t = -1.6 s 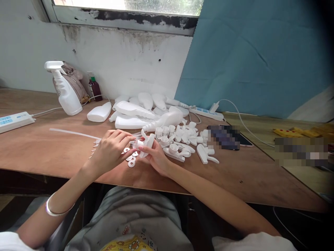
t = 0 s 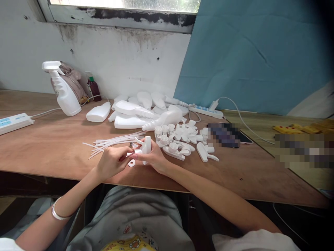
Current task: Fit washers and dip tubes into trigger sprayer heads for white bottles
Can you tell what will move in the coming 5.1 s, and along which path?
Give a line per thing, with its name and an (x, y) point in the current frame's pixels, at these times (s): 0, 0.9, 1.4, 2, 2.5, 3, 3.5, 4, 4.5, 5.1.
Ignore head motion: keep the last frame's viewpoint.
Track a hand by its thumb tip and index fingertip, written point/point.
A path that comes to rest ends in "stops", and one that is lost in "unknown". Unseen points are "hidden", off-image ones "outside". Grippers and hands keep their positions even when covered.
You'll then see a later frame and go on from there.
white trigger sprayer head: (145, 146) (145, 146) (145, 146) (144, 148) (134, 146) (111, 142) (135, 167) (138, 168) (141, 164) (138, 134)
thin translucent dip tube: (103, 149) (106, 151) (93, 142) hidden hidden hidden hidden hidden hidden hidden
clear-handled screwdriver: hidden hidden hidden hidden hidden (139, 149) (140, 148) (140, 145) (165, 147) (153, 134)
left hand: (133, 154)/(133, 154) (132, 155)/(134, 158) (128, 132)/(130, 134) (137, 132)/(138, 131) (138, 155)/(137, 134) (119, 143)/(116, 140) (143, 171)/(142, 166) (145, 172)/(146, 165) (146, 165)/(147, 160) (143, 138)/(144, 133)
right hand: (132, 158)/(140, 146) (132, 159)/(141, 146) (134, 158)/(142, 145) (140, 143)/(140, 145) (144, 143)/(143, 142) (139, 150)/(136, 146) (142, 150)/(139, 147) (144, 147)/(142, 141) (159, 152)/(183, 129) (149, 137)/(157, 132)

